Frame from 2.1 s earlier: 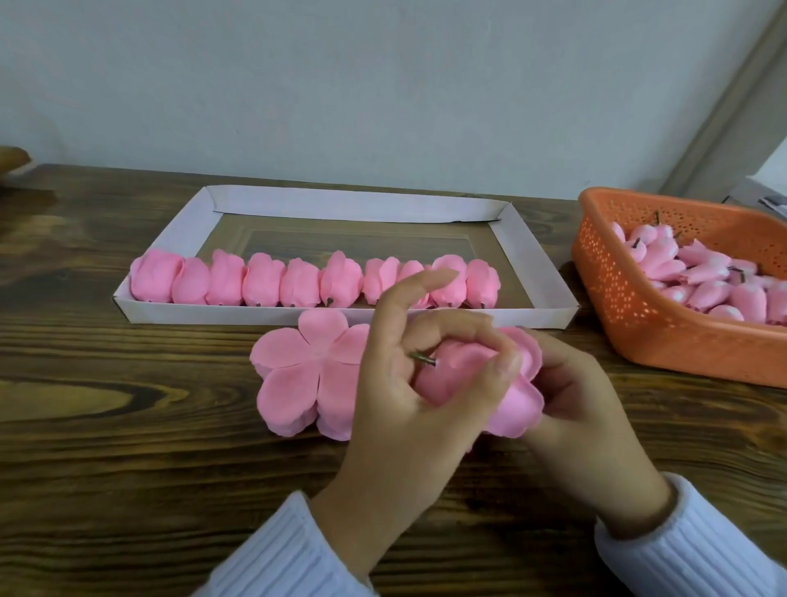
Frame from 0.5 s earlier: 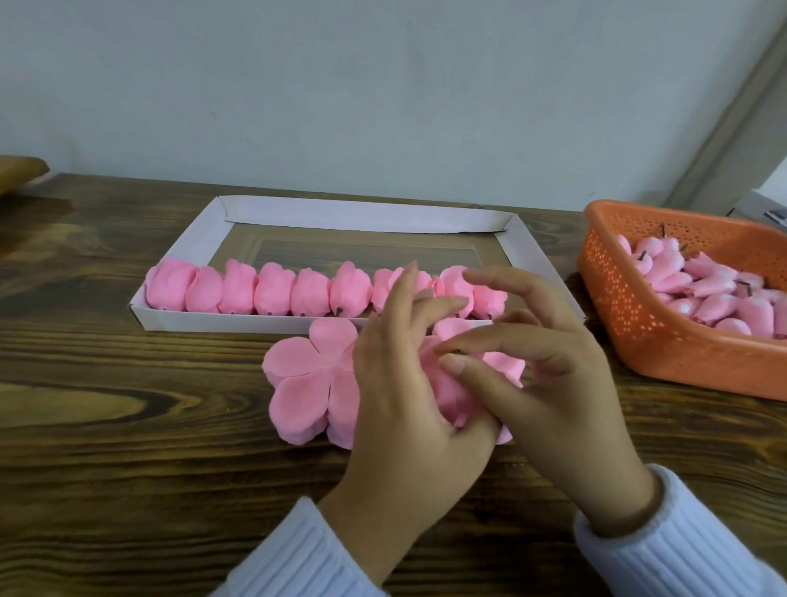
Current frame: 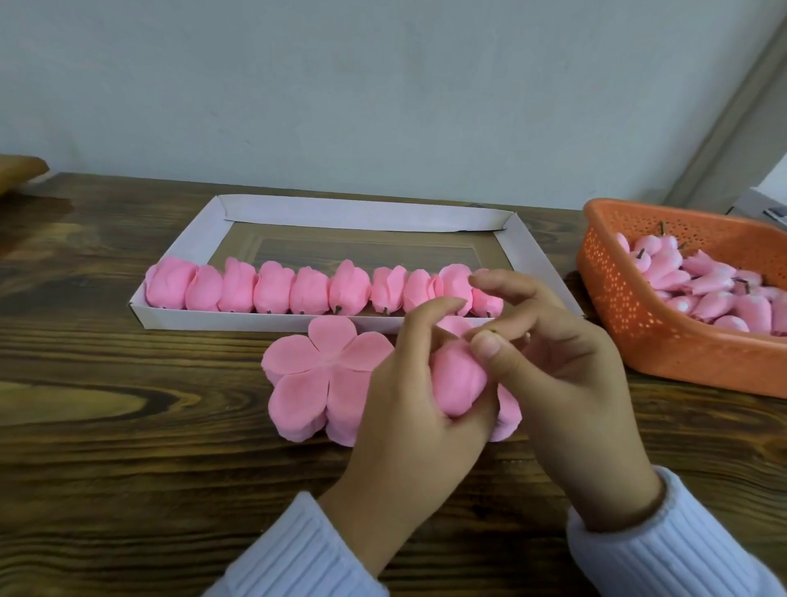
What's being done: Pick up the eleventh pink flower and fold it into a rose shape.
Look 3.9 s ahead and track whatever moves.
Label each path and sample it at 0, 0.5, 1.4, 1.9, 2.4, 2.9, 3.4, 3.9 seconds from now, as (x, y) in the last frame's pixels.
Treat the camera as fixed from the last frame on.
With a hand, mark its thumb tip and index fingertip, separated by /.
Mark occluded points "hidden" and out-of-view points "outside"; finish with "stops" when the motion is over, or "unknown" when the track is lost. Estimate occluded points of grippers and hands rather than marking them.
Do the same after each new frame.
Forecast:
pink rose bud with stem: (457, 375) (464, 380) (571, 313) (552, 325) (548, 325) (549, 325) (543, 331) (482, 376)
pink five-petal sheet: (331, 366) (331, 366) (331, 366) (335, 365) (333, 367) (335, 351) (358, 335) (366, 329)
left hand: (496, 374)/(475, 294) (509, 398)/(442, 276) (353, 282)/(335, 252) (294, 322)/(300, 326) (298, 333)/(300, 324) (310, 287)/(315, 269) (353, 314)/(345, 292) (343, 297)/(359, 303)
right hand: (476, 344)/(470, 356) (458, 375)/(440, 329) (520, 311)/(529, 322) (502, 323)/(507, 335) (498, 320)/(504, 336) (502, 324)/(509, 333) (493, 323)/(500, 337) (430, 396)/(440, 391)

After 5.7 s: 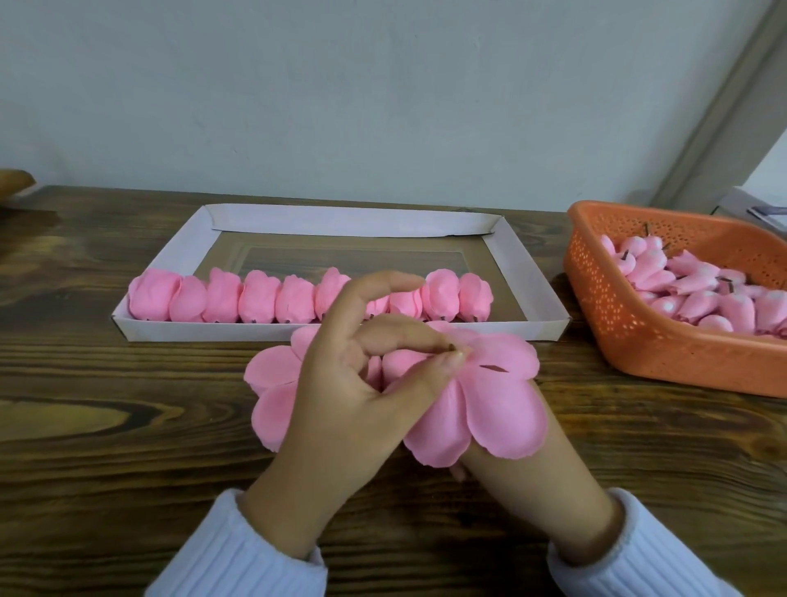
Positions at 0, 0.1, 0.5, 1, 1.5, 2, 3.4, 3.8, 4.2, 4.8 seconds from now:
pink rose bud with stem: hidden hidden (369, 347) (421, 387) (444, 394) (436, 389) (440, 379) (441, 398) (446, 407) (449, 404)
pink five-petal sheet: (465, 382) (463, 375) (392, 347) (441, 391) hidden hidden hidden hidden hidden hidden
left hand: (459, 350)/(425, 276) (460, 345)/(425, 273) (396, 307)/(351, 254) (445, 340)/(432, 283) (501, 410)/(470, 278) (482, 400)/(443, 270) (492, 406)/(436, 278) (481, 399)/(446, 279) (486, 400)/(456, 294) (489, 400)/(463, 299)

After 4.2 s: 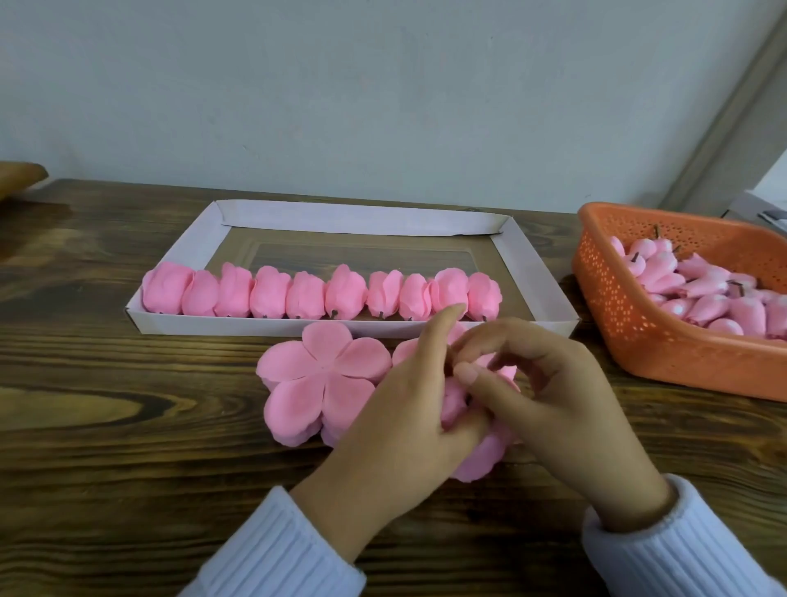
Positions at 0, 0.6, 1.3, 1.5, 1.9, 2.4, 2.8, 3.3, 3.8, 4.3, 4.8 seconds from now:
pink rose bud with stem: (457, 404) (461, 402) (477, 396) (470, 400) (466, 408) (467, 392) (464, 379) (426, 362) (420, 357) (448, 367) (433, 367)
left hand: (497, 399)/(469, 293) (501, 398)/(476, 297) (515, 421)/(507, 304) (516, 412)/(480, 279) (513, 411)/(491, 281) (522, 420)/(481, 286) (517, 419)/(466, 263) (510, 400)/(490, 308) (502, 378)/(495, 316) (527, 437)/(494, 308) (505, 386)/(502, 348)
right hand: (451, 373)/(449, 373) (461, 378)/(458, 384) (504, 329)/(495, 347) (483, 345)/(479, 354) (475, 353)/(469, 366) (491, 344)/(478, 323) (468, 380)/(463, 354) (446, 376)/(428, 348) (432, 398)/(440, 360) (451, 364)/(387, 355) (446, 365)/(385, 344)

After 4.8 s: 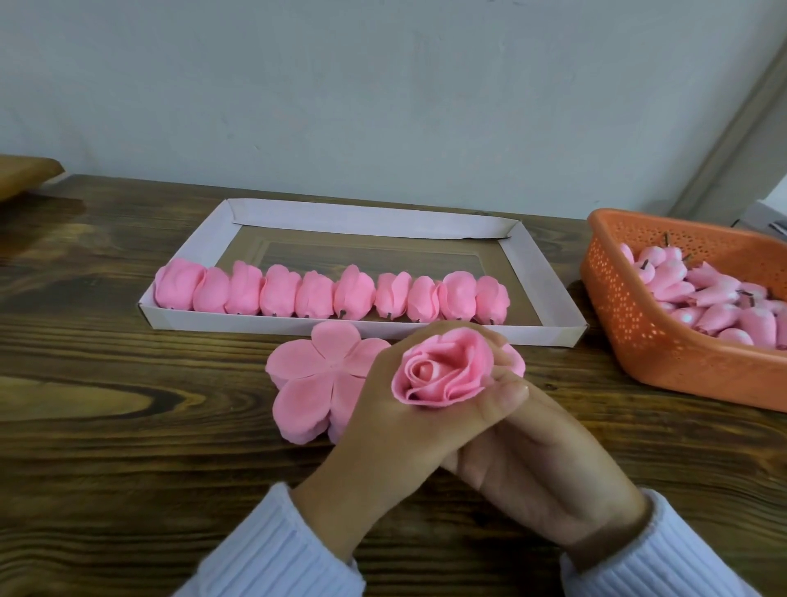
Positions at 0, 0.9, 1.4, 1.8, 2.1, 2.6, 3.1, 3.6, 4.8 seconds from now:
pink rose bud with stem: (443, 368) (444, 366) (443, 366) (439, 361) (423, 350) (434, 352) (439, 353) (438, 362) (443, 372)
left hand: (515, 389)/(512, 351) (518, 386)/(514, 346) (517, 394)/(514, 355) (518, 396)/(519, 359) (500, 369)/(493, 342) (511, 383)/(493, 339) (516, 391)/(488, 351) (501, 376)/(497, 382) (503, 375)/(508, 368)
right hand: (457, 367)/(395, 345) (446, 389)/(413, 338) (446, 380)/(407, 344) (478, 348)/(409, 330) (476, 365)/(492, 343) (475, 369)/(458, 333) (491, 372)/(482, 366) (496, 357)/(490, 323) (462, 374)/(405, 390)

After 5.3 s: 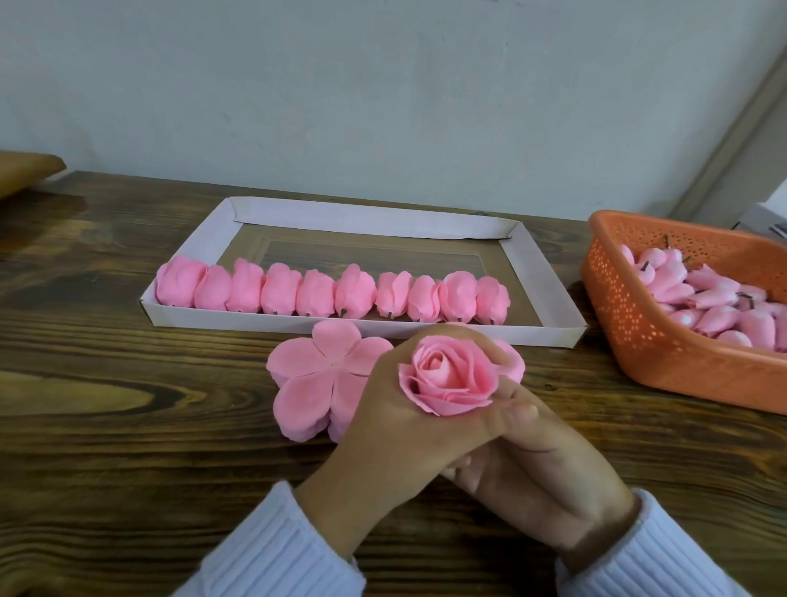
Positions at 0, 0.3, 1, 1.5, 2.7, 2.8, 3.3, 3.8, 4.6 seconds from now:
pink rose bud with stem: (449, 374) (456, 381) (447, 387) (416, 356) (450, 361) (451, 362) (436, 348) (448, 368) (452, 376)
left hand: (516, 412)/(503, 357) (539, 423)/(525, 358) (531, 415)/(515, 371) (492, 365)/(449, 351) (506, 393)/(496, 338) (508, 391)/(498, 338) (509, 390)/(469, 318) (515, 415)/(500, 349) (530, 423)/(510, 351)
right hand: (479, 413)/(402, 365) (465, 399)/(408, 363) (468, 393)/(400, 356) (493, 367)/(480, 350) (476, 384)/(478, 367) (478, 384)/(475, 362) (479, 378)/(470, 375) (484, 376)/(485, 364) (511, 374)/(491, 360)

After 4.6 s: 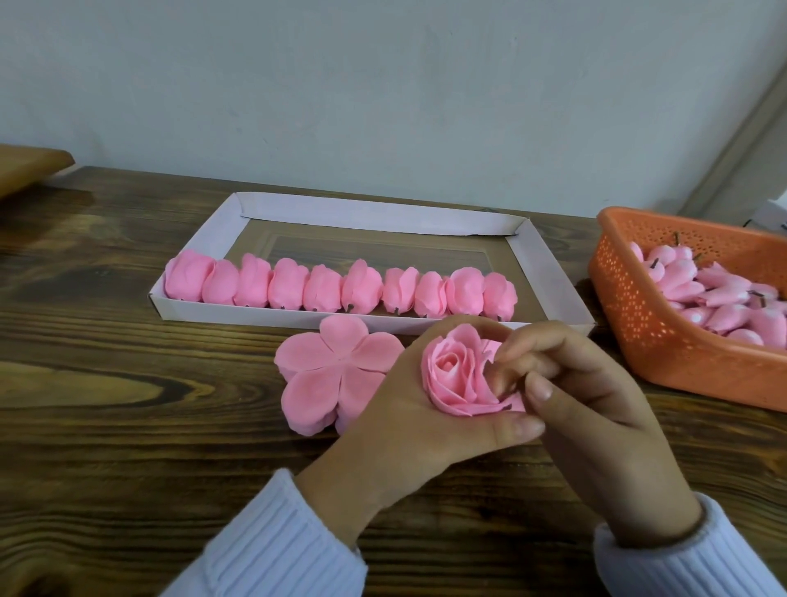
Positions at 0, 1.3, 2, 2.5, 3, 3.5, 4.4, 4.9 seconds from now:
pink rose bud with stem: (461, 372) (450, 364) (425, 347) (441, 358) (446, 364) (448, 370) (444, 362) (449, 352)
left hand: (540, 419)/(520, 347) (521, 388)/(519, 359) (501, 365)/(491, 332) (511, 367)/(505, 360) (514, 370)/(523, 363) (526, 379)/(537, 353) (525, 377)/(505, 370) (487, 381)/(479, 328)
right hand: (522, 369)/(502, 355) (526, 339)/(518, 354) (438, 394)/(453, 435) (462, 369)/(423, 367) (471, 355)/(417, 348) (459, 367)/(411, 351) (465, 368)/(415, 341) (466, 381)/(462, 356)

